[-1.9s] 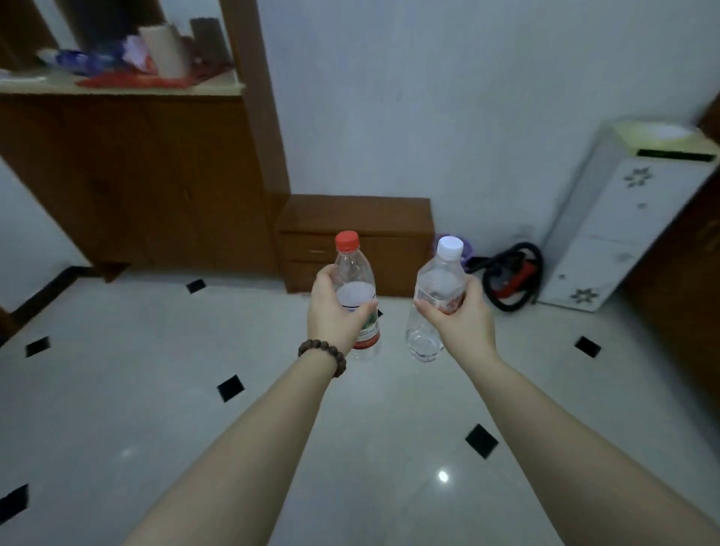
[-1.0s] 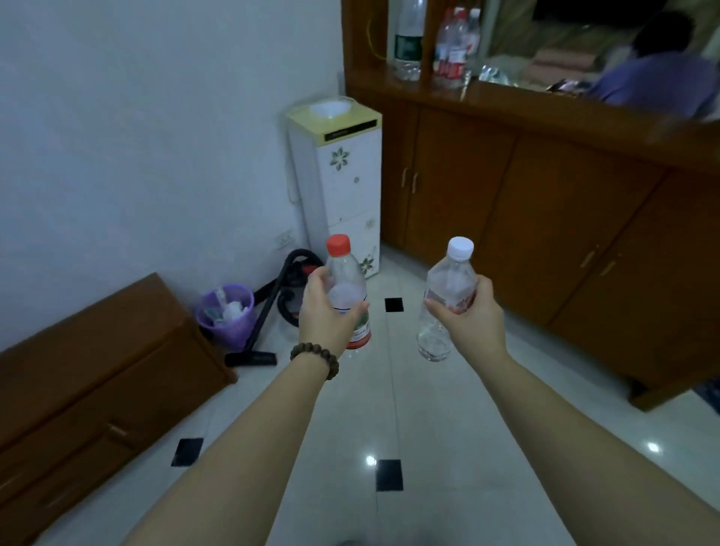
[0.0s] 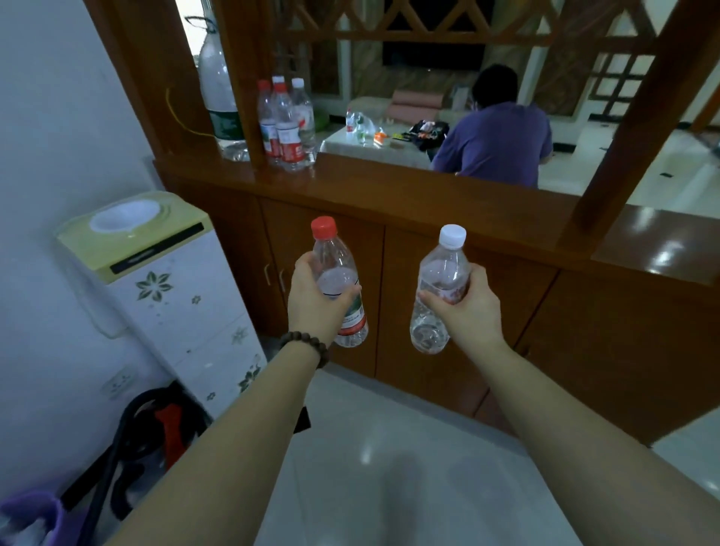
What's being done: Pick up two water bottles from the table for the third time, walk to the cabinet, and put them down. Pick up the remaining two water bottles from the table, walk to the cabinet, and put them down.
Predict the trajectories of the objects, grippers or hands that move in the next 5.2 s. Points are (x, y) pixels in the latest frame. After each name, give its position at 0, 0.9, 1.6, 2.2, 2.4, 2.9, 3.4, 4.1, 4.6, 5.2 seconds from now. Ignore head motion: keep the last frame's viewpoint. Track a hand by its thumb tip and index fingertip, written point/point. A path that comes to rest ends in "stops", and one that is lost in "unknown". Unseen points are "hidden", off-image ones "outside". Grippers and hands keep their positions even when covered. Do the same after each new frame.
red-capped bottle with landscape label: (339, 284) (301, 122) (311, 124) (308, 131) (306, 131) (310, 128) (310, 128) hidden hidden hidden
white-capped bottle with red and white label: (439, 289) (363, 118) (333, 114) (328, 122) (323, 121) (325, 121) (325, 121) hidden hidden hidden
left hand: (358, 284)/(319, 251) (315, 125)/(279, 104) (321, 128)/(290, 113) (321, 156)/(295, 145) (319, 155)/(296, 147) (320, 148)/(293, 142) (290, 171)/(259, 168) (223, 395)/(172, 443) unknown
right hand: (420, 291)/(453, 265) (353, 123)/(370, 111) (322, 122)/(330, 110) (331, 149)/(329, 130) (324, 148)/(325, 129) (332, 147)/(335, 134) (307, 167)/(298, 157) (228, 351)/(197, 344) outside unknown

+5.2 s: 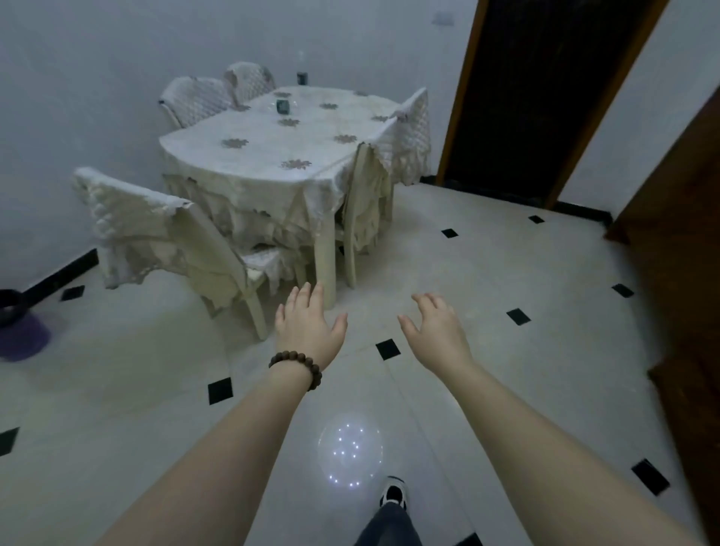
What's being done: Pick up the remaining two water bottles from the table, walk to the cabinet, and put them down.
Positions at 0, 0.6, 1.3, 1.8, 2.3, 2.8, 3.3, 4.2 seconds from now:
clear bottle with green label: (282, 107) (282, 107) (282, 107) (282, 107) (282, 107) (282, 107) (281, 104) (293, 81)
left hand: (342, 307)/(316, 278) (325, 190)/(304, 174) (294, 147)/(277, 137) (288, 116)/(275, 108) (292, 101)/(279, 95) (296, 95)/(283, 91) (289, 95)/(272, 108) (303, 81)/(287, 76)
right hand: (403, 313)/(415, 294) (372, 194)/(378, 186) (333, 144)/(337, 137) (323, 117)/(328, 114) (324, 101)/(328, 99) (319, 92)/(321, 90) (319, 103)/(320, 100) (325, 87)/(327, 84)

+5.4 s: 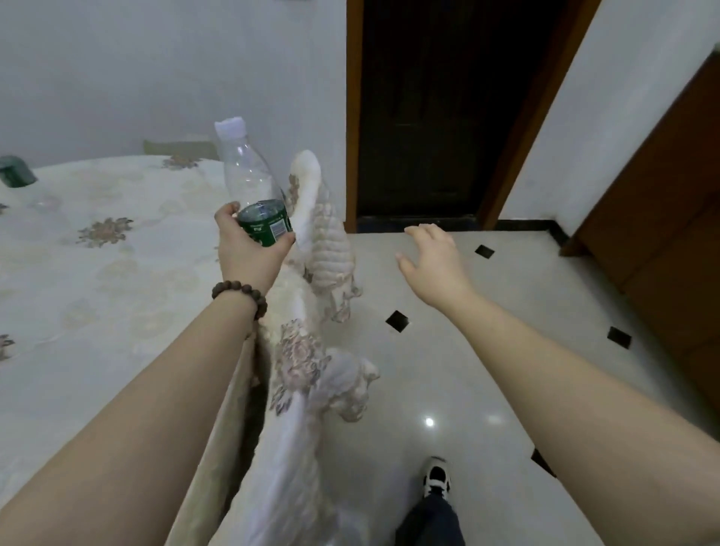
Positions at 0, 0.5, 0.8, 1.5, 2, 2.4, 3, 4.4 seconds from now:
clear bottle with green label: (261, 209) (277, 151) (228, 151) (129, 148) (79, 151) (41, 172) (35, 192) (406, 205)
clear bottle with green label: (13, 170) (13, 170) (13, 170) (13, 170) (13, 170) (13, 170) (9, 166) (285, 182)
left hand: (292, 232)/(241, 206) (311, 161)/(265, 148) (262, 153)/(216, 146) (162, 140)/(119, 146) (105, 141)/(65, 148) (68, 162)/(25, 168) (63, 181)/(17, 188) (378, 202)/(431, 204)
right hand: (401, 249)/(411, 222) (396, 177)/(395, 162) (335, 154)/(329, 143) (195, 118)/(181, 111) (118, 121)/(101, 118) (47, 145)/(29, 131) (8, 152)/outside (313, 151)/(275, 143)

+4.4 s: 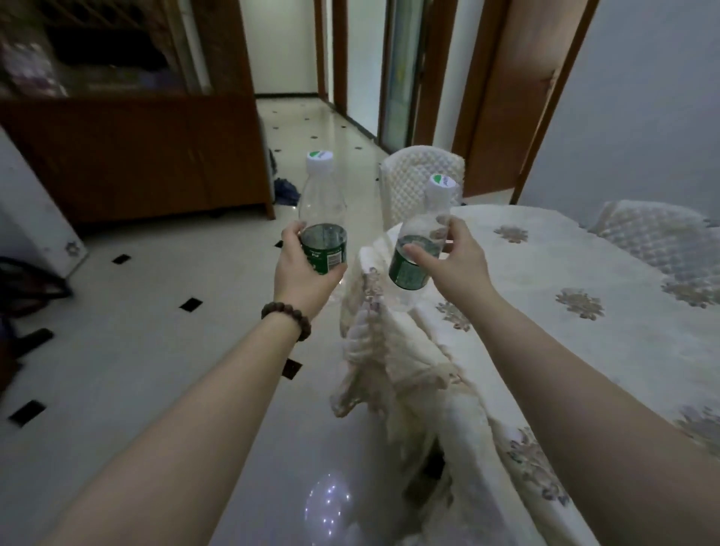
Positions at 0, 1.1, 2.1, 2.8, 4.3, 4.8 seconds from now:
clear bottle with green label: (323, 234) (161, 227) (124, 148) (134, 111) (50, 67) (55, 71)
clear bottle with green label: (419, 248) (232, 210) (169, 144) (167, 108) (77, 62) (65, 68)
left hand: (346, 263)/(307, 224) (180, 238)/(148, 222) (138, 153)/(116, 143) (146, 115)/(127, 108) (65, 72)/(42, 64) (69, 76)/(47, 67)
right hand: (408, 245)/(430, 225) (219, 205)/(231, 193) (159, 137)/(169, 132) (160, 103)/(166, 99) (74, 58)/(75, 55) (62, 64)/(59, 60)

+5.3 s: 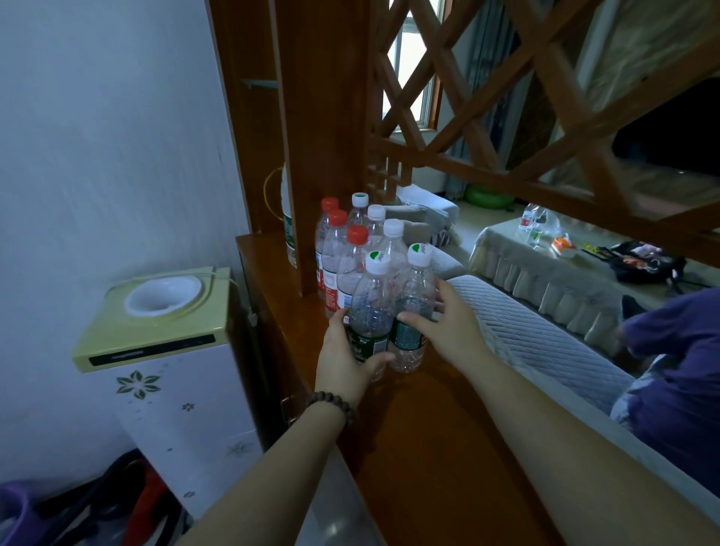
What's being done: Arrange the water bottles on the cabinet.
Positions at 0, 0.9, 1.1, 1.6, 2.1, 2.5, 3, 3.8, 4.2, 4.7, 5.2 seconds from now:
red-capped bottle with red label: (334, 261) (334, 261) (334, 261) (334, 261) (334, 261) (331, 261) (319, 256) (316, 243) (309, 232) stops
red-capped bottle with red label: (324, 240) (324, 240) (324, 240) (316, 240) (304, 229) (301, 223) stops
left hand: (396, 355)/(350, 305) (317, 218)/(312, 191) (317, 214)/(320, 188) (328, 207)/(335, 191) (324, 202)/(328, 179) (343, 218)/(342, 197) (335, 219)/(334, 206) (345, 223)/(342, 207) (340, 203)/(340, 183) (364, 242)/(370, 222) (369, 242)/(375, 220)
right hand: (393, 314)/(423, 276) (378, 198)/(375, 184) (356, 192)/(352, 178) (361, 202)/(351, 199) (352, 197)/(342, 178) (363, 212)/(362, 193) (364, 217)/(361, 205) (367, 220)/(366, 207) (376, 206)/(378, 192) (391, 233)/(390, 220) (392, 236)/(386, 215)

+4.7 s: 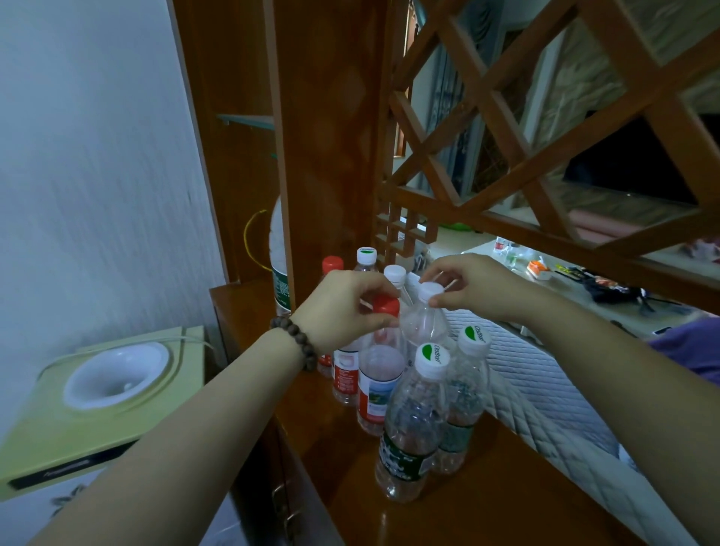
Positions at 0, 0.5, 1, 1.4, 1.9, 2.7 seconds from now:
red-capped bottle with landscape label: (380, 368) (382, 369) (384, 398) stops
clear bottle with green label: (412, 427) (412, 427) (411, 427) (418, 400) (414, 395) (407, 404)
clear bottle with green label: (462, 400) (462, 400) (460, 406) (471, 387) (458, 374) (455, 379)
left hand: (396, 320)/(400, 292) (401, 318)/(404, 288) (448, 403)/(450, 328) (447, 360)/(438, 316) (439, 348)/(429, 309) (434, 360)/(429, 306)
right hand: (425, 304)/(420, 287) (426, 307)/(415, 279) (473, 389)/(455, 325) (477, 344)/(474, 313) (465, 329)/(462, 303) (463, 339)/(457, 298)

